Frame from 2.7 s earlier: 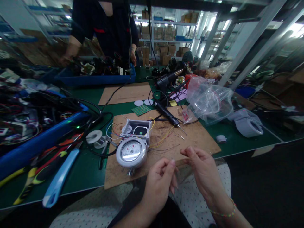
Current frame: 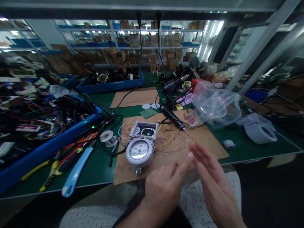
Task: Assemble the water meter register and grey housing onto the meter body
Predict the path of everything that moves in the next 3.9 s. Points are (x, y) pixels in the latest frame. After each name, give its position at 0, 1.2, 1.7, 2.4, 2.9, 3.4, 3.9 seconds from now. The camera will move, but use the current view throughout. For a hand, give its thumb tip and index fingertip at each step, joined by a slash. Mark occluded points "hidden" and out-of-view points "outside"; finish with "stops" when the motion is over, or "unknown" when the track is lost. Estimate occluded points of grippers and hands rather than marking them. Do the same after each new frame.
left hand: (177, 173)/(190, 156) (174, 175)/(188, 159) (176, 177)/(189, 158) (179, 179)/(188, 160) (177, 177)/(187, 160) (178, 180)/(190, 161) (180, 179)/(188, 161)
right hand: (199, 166)/(198, 146) (189, 159)/(185, 151) (192, 156)/(185, 155) (191, 158)/(184, 153) (189, 159)/(185, 152) (192, 157)/(186, 158) (190, 159)/(184, 157)

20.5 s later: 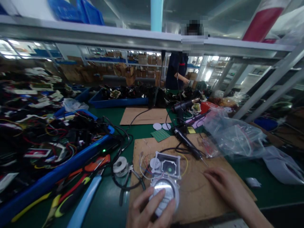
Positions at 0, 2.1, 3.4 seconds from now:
water meter with grey housing and wires: (165, 181) (149, 185) (164, 181)
black electric screwdriver: (188, 144) (188, 144) (186, 136)
left hand: (165, 209)/(172, 204) (165, 222)/(171, 206) (164, 219)/(172, 206)
right hand: (205, 173)/(206, 176) (142, 176)/(133, 175) (185, 142)/(188, 140)

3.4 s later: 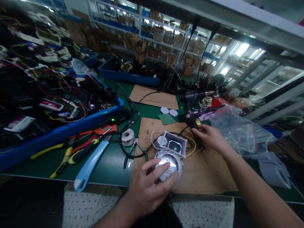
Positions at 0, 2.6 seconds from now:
black electric screwdriver: (195, 125) (256, 144)
right hand: (194, 129)/(196, 129) (247, 138)/(238, 139)

